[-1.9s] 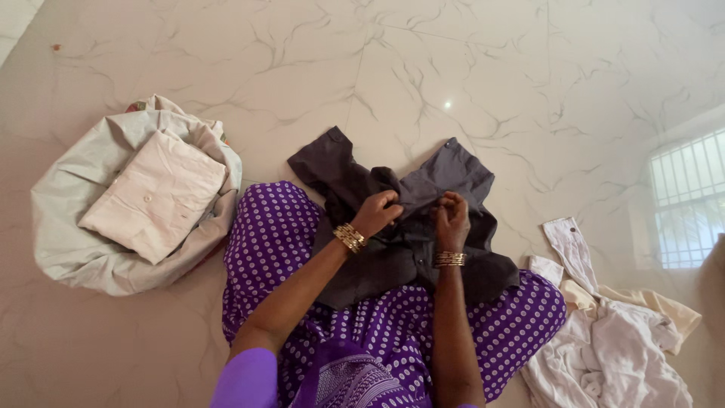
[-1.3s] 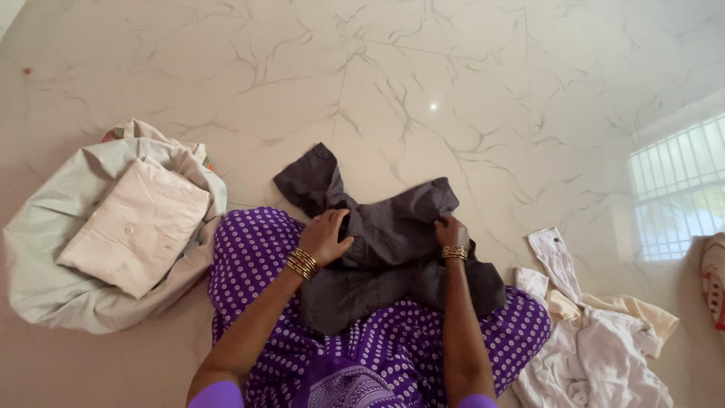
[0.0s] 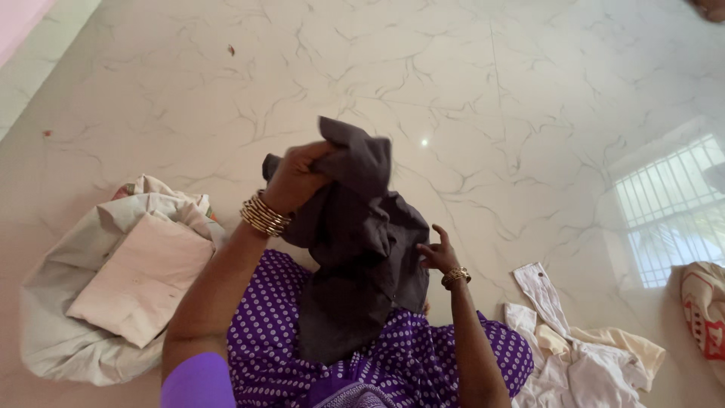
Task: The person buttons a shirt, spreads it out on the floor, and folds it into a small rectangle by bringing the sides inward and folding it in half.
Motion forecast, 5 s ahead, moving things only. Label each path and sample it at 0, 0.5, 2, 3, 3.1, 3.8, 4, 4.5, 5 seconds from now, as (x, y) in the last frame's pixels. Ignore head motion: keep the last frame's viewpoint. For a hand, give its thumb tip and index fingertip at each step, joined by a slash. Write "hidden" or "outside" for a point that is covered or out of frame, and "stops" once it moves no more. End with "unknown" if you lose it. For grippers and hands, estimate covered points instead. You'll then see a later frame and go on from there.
dark grey shirt: (351, 238) (361, 176) (399, 196) (391, 206) (394, 208) (391, 211) (391, 209) (393, 214) (404, 220)
left hand: (339, 171)/(347, 150) (304, 72)/(293, 57) (316, 244)/(302, 230) (299, 304)/(313, 294) (300, 309)/(316, 300) (290, 277)/(304, 275) (293, 280)/(300, 274) (319, 206)/(310, 199) (306, 251)/(299, 245)
right hand: (418, 244)/(432, 227) (482, 179)/(479, 178) (460, 288)/(462, 277) (367, 288)/(375, 251) (354, 288)/(362, 246) (355, 306)/(350, 299) (371, 298)/(366, 288) (422, 217)/(430, 206) (395, 295)/(394, 286)

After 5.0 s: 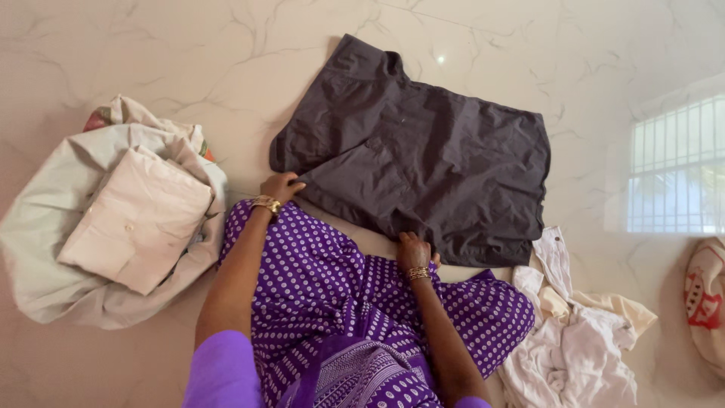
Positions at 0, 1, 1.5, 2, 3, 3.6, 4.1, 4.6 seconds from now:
dark grey shirt: (417, 159) (408, 153) (409, 152) (417, 156) (409, 150) (409, 150) (413, 155) (420, 173)
left hand: (304, 188)/(296, 180) (294, 191)/(285, 181) (297, 188)/(288, 179) (297, 189)/(289, 183) (350, 185)/(344, 159) (354, 184)/(348, 158) (359, 180)/(352, 156) (367, 192)/(357, 174)
right hand: (400, 240)/(400, 229) (505, 235)/(530, 231) (521, 228)/(522, 233) (531, 249)/(530, 251) (428, 188)/(443, 169) (442, 73)/(450, 69) (406, 100)/(401, 96) (416, 155)/(437, 144)

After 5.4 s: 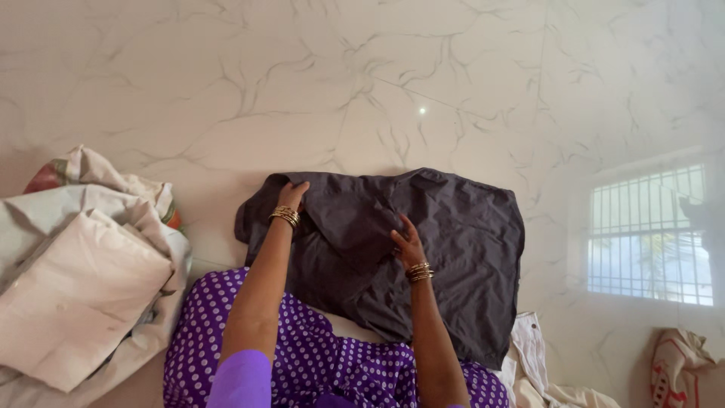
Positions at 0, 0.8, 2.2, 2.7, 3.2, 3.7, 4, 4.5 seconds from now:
dark grey shirt: (391, 255) (394, 246) (394, 246) (394, 246) (393, 239) (393, 243) (403, 247) (403, 247)
left hand: (309, 177)/(306, 177) (356, 206)/(353, 185) (343, 212)/(333, 185) (346, 209)/(337, 183) (350, 253)/(351, 233) (366, 260)/(363, 247) (358, 241)/(358, 220) (342, 262)/(336, 238)
right hand: (393, 234)/(402, 218) (396, 225)/(403, 208) (429, 201)/(449, 193) (469, 214)/(487, 207) (386, 217)/(388, 220) (395, 224)/(402, 217) (366, 244)/(378, 225) (425, 290)/(448, 280)

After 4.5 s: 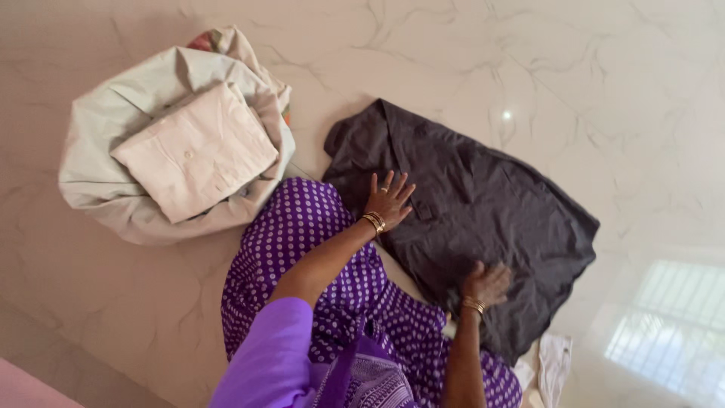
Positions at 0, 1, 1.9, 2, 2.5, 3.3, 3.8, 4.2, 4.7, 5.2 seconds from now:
dark grey shirt: (462, 221) (460, 216) (488, 213) stops
left hand: (410, 208)/(412, 186) (389, 259)/(407, 245) (415, 251)/(425, 233) (430, 239)/(436, 224) (445, 225)/(453, 202) (447, 224)/(455, 200) (450, 225)/(459, 201) (451, 221)/(459, 197) (381, 116)/(380, 98) (397, 160)/(401, 140)
right hand: (479, 258)/(503, 258) (534, 360)/(534, 363) (507, 287)/(531, 290) (514, 280)/(538, 286) (516, 244)/(540, 245) (509, 193)/(532, 184) (500, 179)/(524, 166) (479, 213)/(507, 205) (483, 213)/(507, 206) (510, 258)/(533, 251)

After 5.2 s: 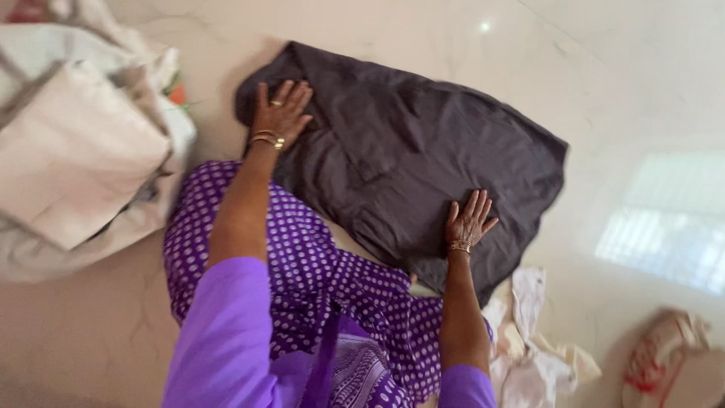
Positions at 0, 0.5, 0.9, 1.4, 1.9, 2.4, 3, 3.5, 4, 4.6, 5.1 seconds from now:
dark grey shirt: (406, 168) (406, 179) (395, 200) (400, 192) (411, 175) (422, 166) (420, 173) (402, 168) (444, 170) stops
left hand: (309, 117)/(308, 90) (311, 190)/(322, 178) (300, 192)/(307, 183) (305, 185)/(307, 172) (287, 170)/(281, 154) (271, 173)/(263, 162) (282, 174)/(272, 160) (383, 232)/(392, 209) (378, 223)/(389, 203) (376, 221)/(388, 204) (328, 187)/(331, 163)
right hand: (456, 203)/(480, 191) (450, 296)/(465, 276) (459, 291)/(457, 284) (487, 278)/(488, 269) (497, 247)/(501, 244) (500, 229)/(506, 226) (503, 230)/(517, 229) (507, 226)/(518, 229) (364, 217)/(378, 198) (476, 225)/(500, 220) (487, 229)/(512, 229)

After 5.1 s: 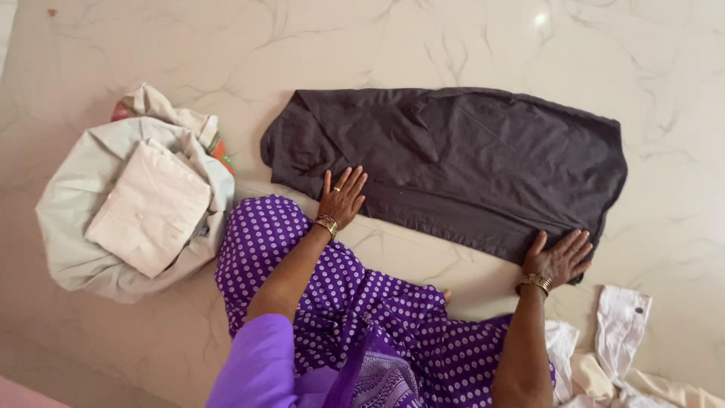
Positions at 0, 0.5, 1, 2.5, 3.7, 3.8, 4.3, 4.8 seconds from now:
dark grey shirt: (447, 176) (447, 176) (447, 176) (431, 145) (430, 177) (429, 175) (420, 180) (420, 180)
left hand: (363, 196)/(365, 174) (347, 180)/(343, 157) (409, 200)/(407, 174) (353, 101)/(356, 97) (342, 143)/(343, 141) (340, 145)/(343, 142) (451, 172)/(454, 149) (449, 173)/(449, 149)
right hand: (544, 231)/(581, 229) (541, 233)/(578, 232) (483, 207)/(510, 197) (597, 153)/(592, 148) (561, 224)/(560, 214) (561, 223)/(559, 211) (463, 165)/(479, 149) (499, 164)/(535, 159)

